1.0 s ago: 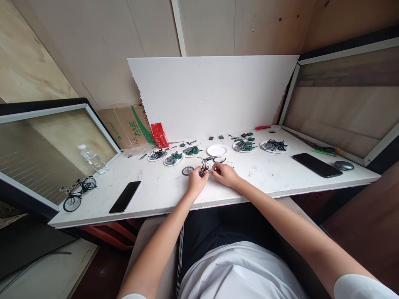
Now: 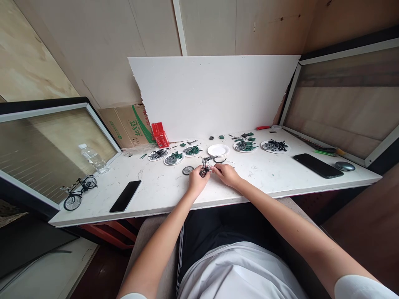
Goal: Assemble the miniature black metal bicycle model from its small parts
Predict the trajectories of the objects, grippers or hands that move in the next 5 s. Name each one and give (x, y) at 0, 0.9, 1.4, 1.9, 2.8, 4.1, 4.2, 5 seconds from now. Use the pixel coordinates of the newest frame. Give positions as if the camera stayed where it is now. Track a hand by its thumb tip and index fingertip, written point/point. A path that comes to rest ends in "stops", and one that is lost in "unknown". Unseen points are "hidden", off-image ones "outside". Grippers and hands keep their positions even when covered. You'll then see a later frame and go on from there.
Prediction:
right hand: (212, 168)/(216, 174) (212, 168)/(219, 175) (216, 163)/(215, 165) (212, 167)/(211, 167) stops

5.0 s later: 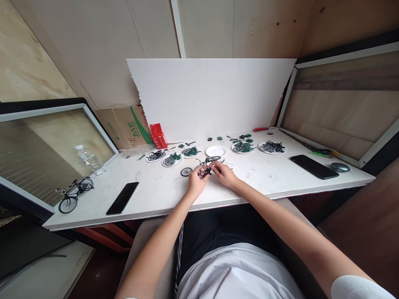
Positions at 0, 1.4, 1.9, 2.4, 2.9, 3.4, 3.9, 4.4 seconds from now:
right hand: (211, 167)/(209, 167) (210, 166)/(217, 172) (211, 166)/(216, 171) (211, 165)/(213, 171) (211, 166)/(215, 172) (210, 166)/(215, 172) (211, 166)/(214, 172) (211, 167)/(210, 171)

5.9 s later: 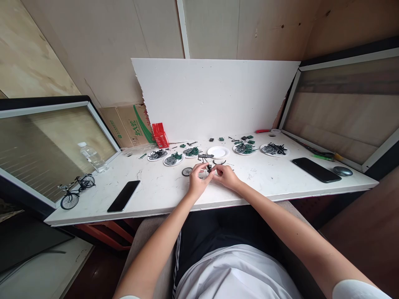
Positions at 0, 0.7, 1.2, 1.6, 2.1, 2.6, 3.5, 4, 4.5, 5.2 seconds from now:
small black rod-shaped part: hidden hidden hidden hidden hidden (229, 170) (229, 170) (229, 170) (229, 168) (212, 166)
right hand: (212, 175)/(214, 175) (211, 175)/(213, 176) (210, 175)/(211, 176) (210, 176)/(210, 176) (215, 162)/(212, 171) (227, 158)/(228, 160) (227, 169)/(228, 170) (227, 168)/(228, 170) (228, 167)/(230, 169) (212, 167)/(211, 170)

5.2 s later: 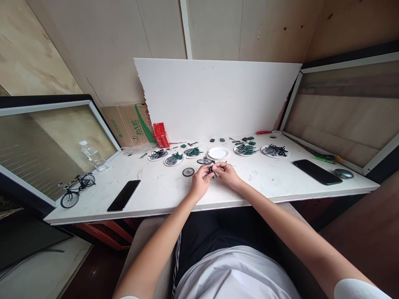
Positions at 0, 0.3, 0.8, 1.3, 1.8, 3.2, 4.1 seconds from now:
left hand: (213, 174)/(212, 166) (212, 174)/(211, 167) (213, 172)/(212, 167) (211, 171)/(211, 167) stops
right hand: (212, 167)/(212, 170) (213, 167)/(212, 171) (213, 168)/(213, 172) (212, 169)/(211, 172) (213, 168)/(213, 171) (225, 174)/(220, 177) (227, 171)/(222, 171)

